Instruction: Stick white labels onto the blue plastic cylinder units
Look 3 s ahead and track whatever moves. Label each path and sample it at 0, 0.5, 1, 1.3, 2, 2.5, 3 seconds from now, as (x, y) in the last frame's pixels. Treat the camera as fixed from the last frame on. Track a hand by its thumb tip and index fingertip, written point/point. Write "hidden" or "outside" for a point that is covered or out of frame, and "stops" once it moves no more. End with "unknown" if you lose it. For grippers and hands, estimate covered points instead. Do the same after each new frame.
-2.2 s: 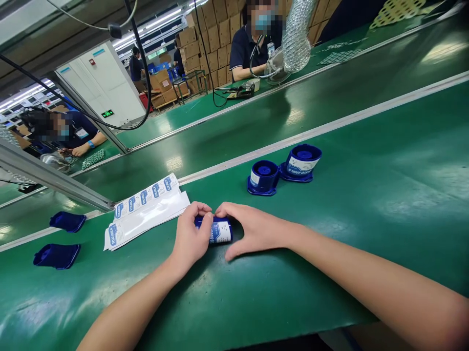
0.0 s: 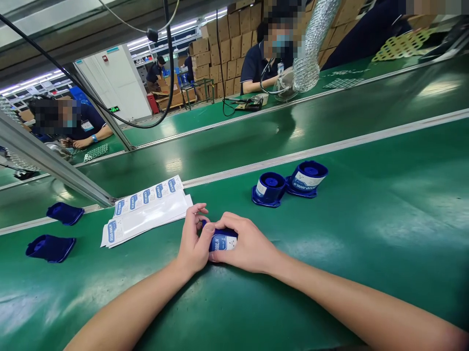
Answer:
blue plastic cylinder unit with white label: (220, 240) (216, 245) (220, 241) (224, 245) (218, 229) stops
left hand: (210, 222)/(207, 208) (210, 222)/(205, 208) (214, 221)/(204, 203) (219, 228)/(211, 206) (211, 229)/(210, 209) (215, 226)/(206, 208) (221, 230)/(201, 201)
right hand: (210, 257)/(214, 238) (208, 247)/(213, 229) (239, 259)/(222, 227) (231, 229)/(215, 225) (230, 230)/(214, 203) (224, 224)/(212, 201) (225, 225)/(215, 199)

